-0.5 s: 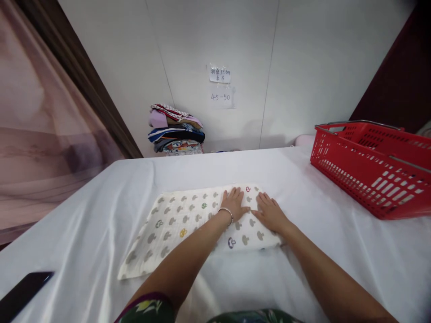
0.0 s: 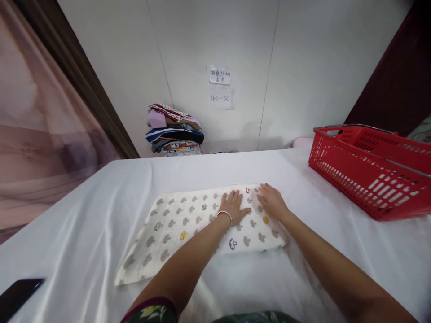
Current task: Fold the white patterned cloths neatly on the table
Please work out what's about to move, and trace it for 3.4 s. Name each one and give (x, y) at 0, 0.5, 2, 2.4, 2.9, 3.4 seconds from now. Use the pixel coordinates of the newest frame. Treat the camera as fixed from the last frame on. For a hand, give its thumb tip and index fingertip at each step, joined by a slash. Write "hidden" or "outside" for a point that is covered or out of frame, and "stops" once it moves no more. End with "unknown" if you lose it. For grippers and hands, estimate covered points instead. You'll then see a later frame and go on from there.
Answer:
right hand: (259, 197)/(256, 191) (257, 188)/(257, 189) (244, 202)/(245, 191) (244, 206)/(246, 194) (244, 205)/(245, 195) (191, 221)/(195, 202)

